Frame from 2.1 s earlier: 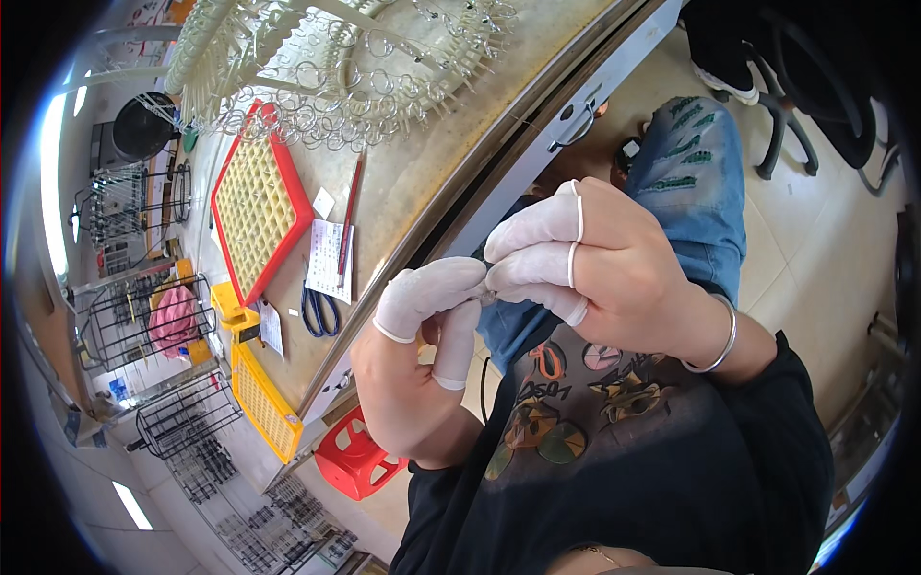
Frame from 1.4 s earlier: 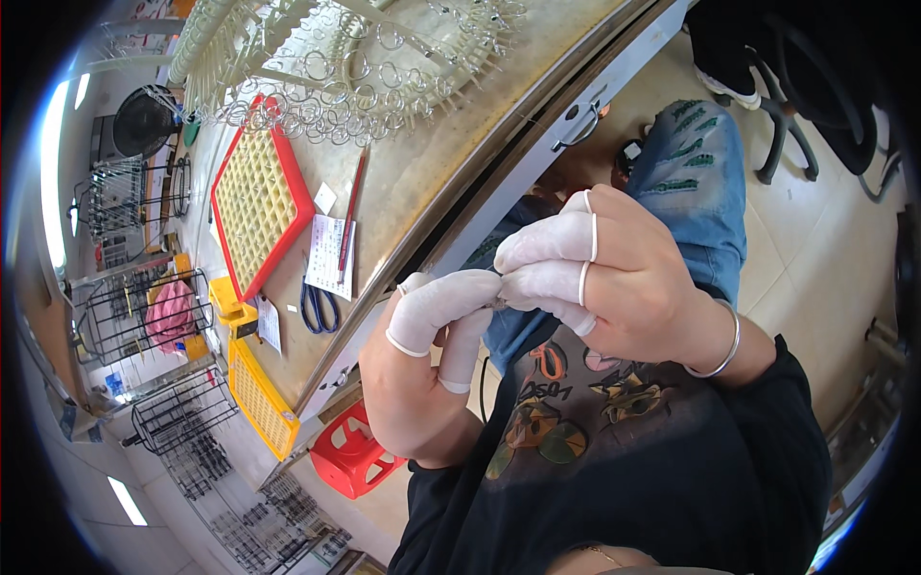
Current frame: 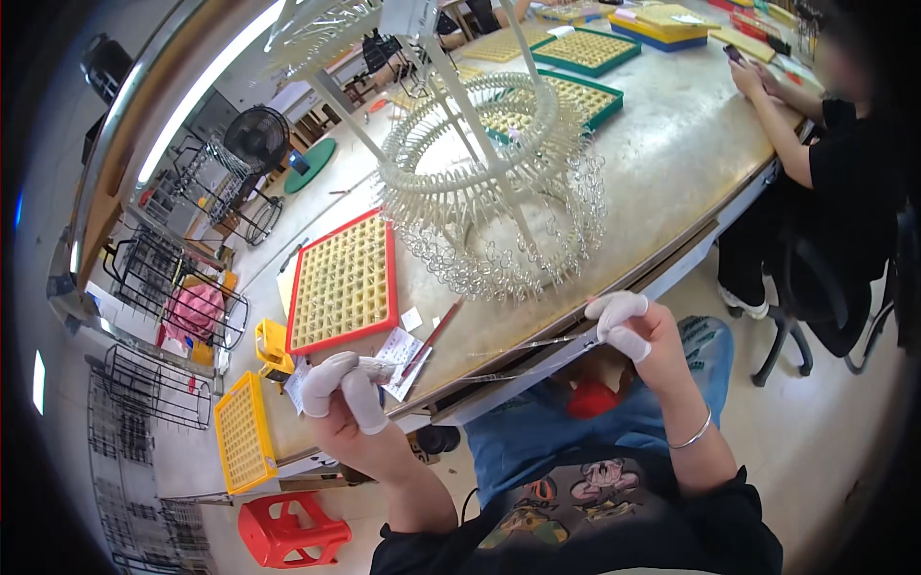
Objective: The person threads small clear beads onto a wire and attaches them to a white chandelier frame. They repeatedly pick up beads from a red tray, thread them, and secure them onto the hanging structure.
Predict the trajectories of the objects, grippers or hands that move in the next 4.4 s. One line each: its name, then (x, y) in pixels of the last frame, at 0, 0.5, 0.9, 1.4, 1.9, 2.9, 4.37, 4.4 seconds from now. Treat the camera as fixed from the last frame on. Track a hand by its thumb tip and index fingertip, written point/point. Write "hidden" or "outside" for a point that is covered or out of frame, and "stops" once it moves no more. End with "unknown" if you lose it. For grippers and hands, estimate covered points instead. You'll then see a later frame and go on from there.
thin silver chain: (497, 359) (483, 138) (471, 95) (430, 122) (410, 123) (401, 188) hidden hidden
left hand: (358, 367)/(353, 357) (436, 308)/(429, 302) (458, 263)/(451, 258) (437, 256)/(432, 253) (416, 241)/(416, 241) (406, 235)/(402, 230) (419, 338)/(415, 331) (409, 335)/(406, 329)
right hand: (607, 330)/(608, 324) outside outside outside (499, 26)/(494, 39) (424, 165)/(427, 179) (578, 329)/(557, 305) (574, 347)/(554, 323)

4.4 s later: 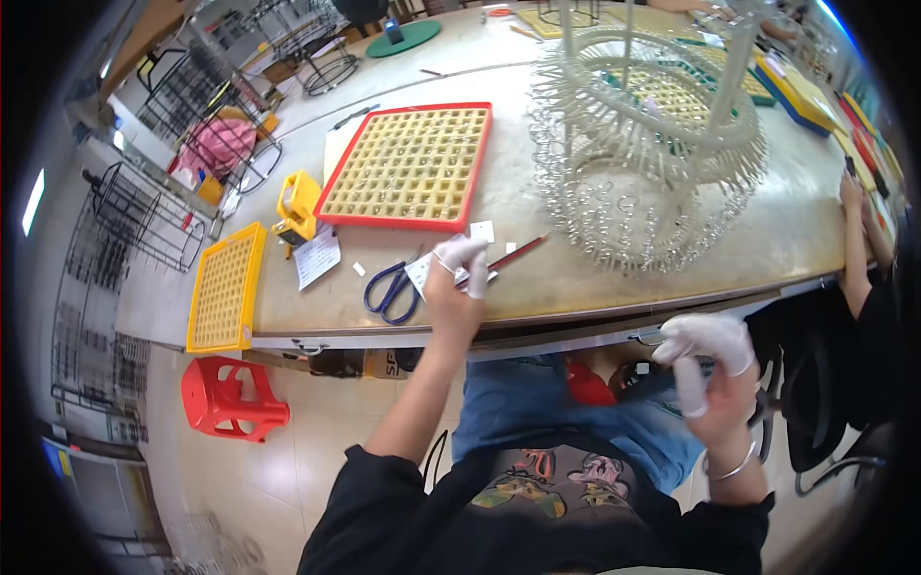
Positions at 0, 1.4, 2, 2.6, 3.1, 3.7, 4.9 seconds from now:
thin silver chain: hidden hidden (444, 103) (660, 406) (653, 377) (638, 370) (612, 407)
left hand: (474, 252)/(474, 244) (392, 201)/(384, 199) (388, 103)/(388, 79) (629, 390)/(650, 351) (541, 369)/(554, 358) (424, 308)/(431, 297) (600, 391)/(613, 380)
right hand: (686, 348)/(688, 318) (651, 408)/(652, 395) (632, 396)/(628, 383) (688, 417)/(677, 411) (752, 376)/(735, 386) (779, 406)/(777, 406) (649, 391)/(635, 374)

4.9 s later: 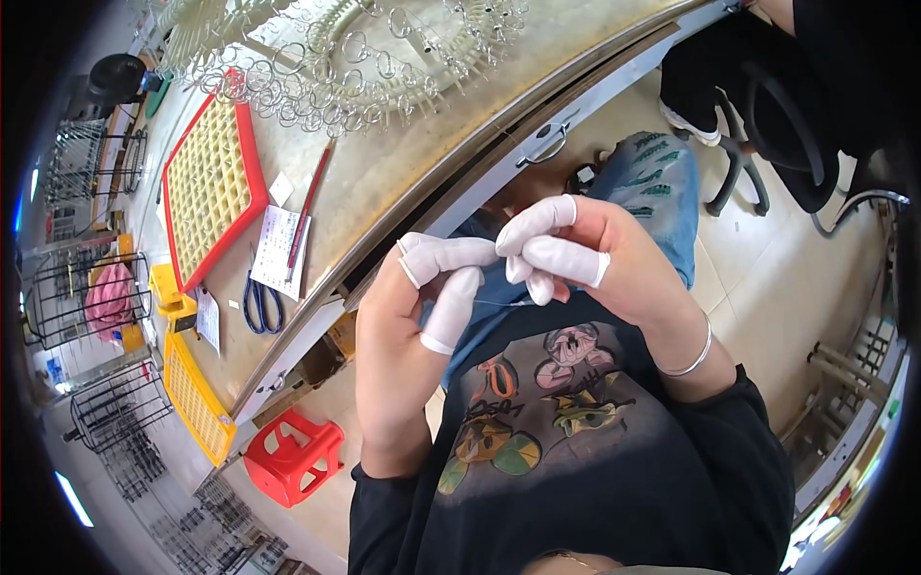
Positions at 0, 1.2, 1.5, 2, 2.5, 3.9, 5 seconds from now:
thin silver chain: (497, 295) (525, 285) (532, 291) (477, 245) (438, 256) (430, 263) (360, 139)
left hand: (471, 282)/(479, 258) (512, 298)/(504, 281) (504, 296)/(507, 287) (428, 281)/(429, 249) (395, 273)/(389, 248) (406, 282)/(400, 250) (166, 290)/(159, 278)
right hand: (535, 248)/(504, 232) (536, 283)/(533, 274) (538, 285)/(537, 282) (518, 258)/(515, 252) (472, 249)/(476, 235) (461, 257)/(462, 240) (571, 88)/(537, 86)

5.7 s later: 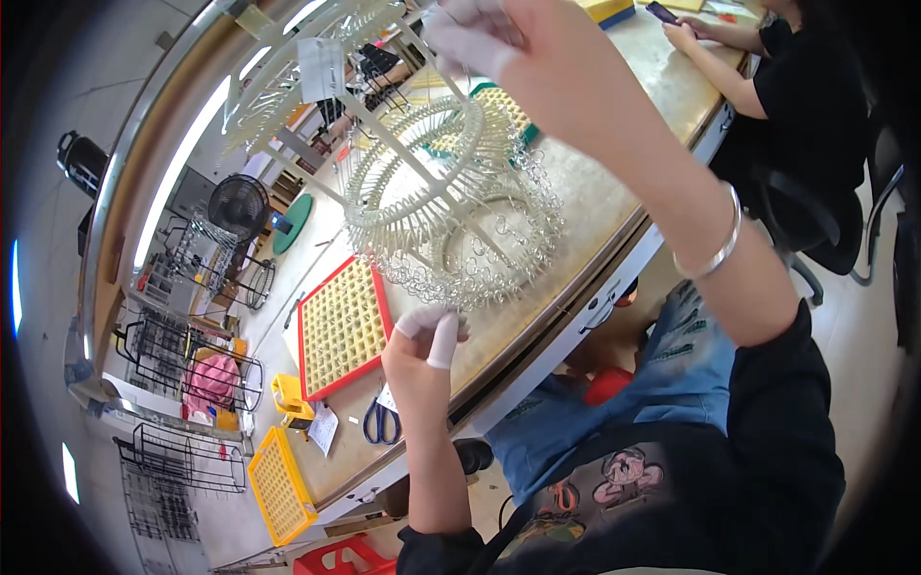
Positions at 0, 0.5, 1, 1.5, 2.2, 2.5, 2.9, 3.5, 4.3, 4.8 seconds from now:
thin silver chain: (439, 180) (410, 130) (416, 125) (410, 135) (359, 153) (374, 159) (367, 204) (373, 221) (369, 228) hidden
left hand: (451, 317)/(449, 309) (434, 262)/(440, 259) (446, 251)/(450, 251) (435, 260)/(435, 255) (411, 272)/(404, 265) (408, 268)/(405, 265) (373, 262)/(370, 259) (373, 263)/(371, 258) (380, 280)/(376, 273) (332, 342)/(331, 337)
right hand: (454, 43)/(450, 42) outside outside (410, 11)/(414, 16) (390, 35)/(385, 46) (413, 25)/(397, 42) (372, 153)/(375, 172) (375, 206)/(404, 213) (369, 177)/(386, 181) (567, 305)/(549, 292)

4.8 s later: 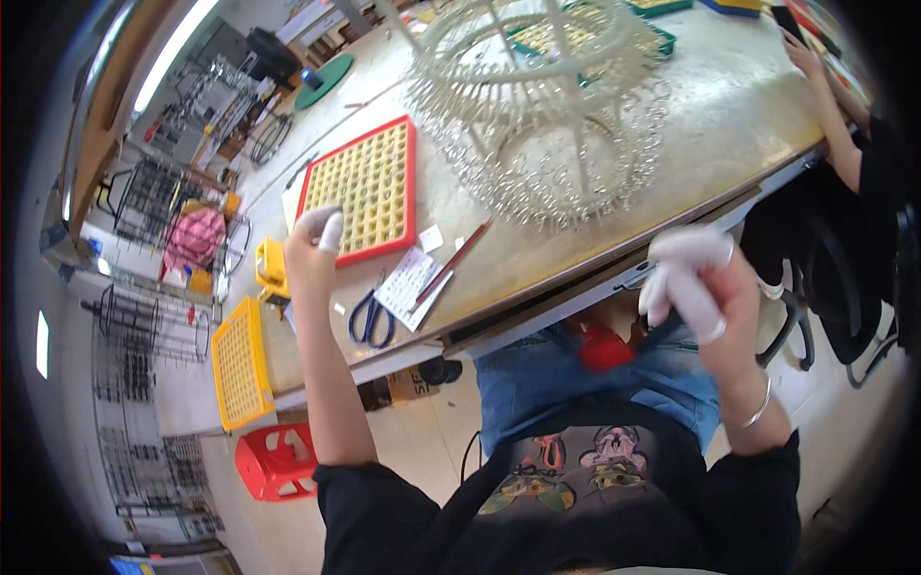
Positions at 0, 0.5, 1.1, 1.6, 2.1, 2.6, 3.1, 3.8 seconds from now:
thin silver chain: hidden hidden hidden hidden hidden (282, 199) (617, 318) (605, 266)
left hand: (336, 220)/(335, 213) (350, 239)/(348, 236) (348, 246)/(344, 242) (347, 251)/(347, 244) (329, 239)/(328, 237) (216, 203)/(210, 188) (585, 327)/(583, 296) (503, 295)/(530, 289)
right hand: (673, 273)/(658, 249) (568, 426)/(554, 404) (616, 377)/(603, 365) (588, 395)/(577, 379) (586, 399)/(567, 383) (570, 387)/(555, 378) (642, 333)/(634, 321) (708, 333)/(670, 259)

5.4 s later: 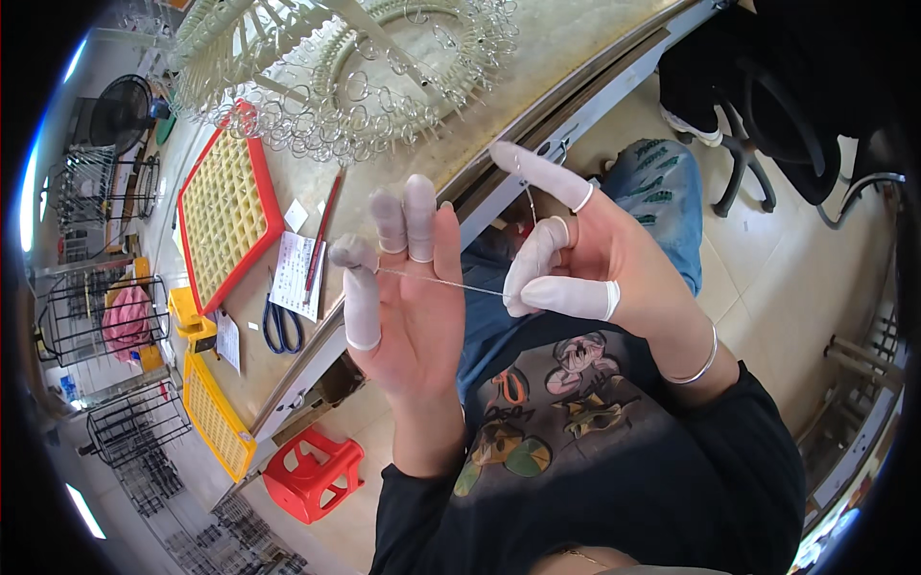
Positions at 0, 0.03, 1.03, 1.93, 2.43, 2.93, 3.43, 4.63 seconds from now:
thin silver chain: (482, 289) (481, 289) (545, 226) (549, 242) (573, 208) (556, 207) (538, 228) (562, 218)
left hand: (350, 277)/(340, 248) (354, 272)/(346, 242) (478, 323)/(467, 241) (502, 334)/(466, 310) (556, 302)/(522, 243) (534, 269)/(519, 246) (504, 266)/(507, 244) (468, 257)/(483, 246)
right hand: (539, 296)/(509, 160) (537, 295)/(509, 164) (566, 220)/(559, 125) (573, 213)/(570, 126) (559, 258)/(558, 152) (573, 249)/(572, 155) (573, 219)/(572, 140) (615, 192)/(606, 143)

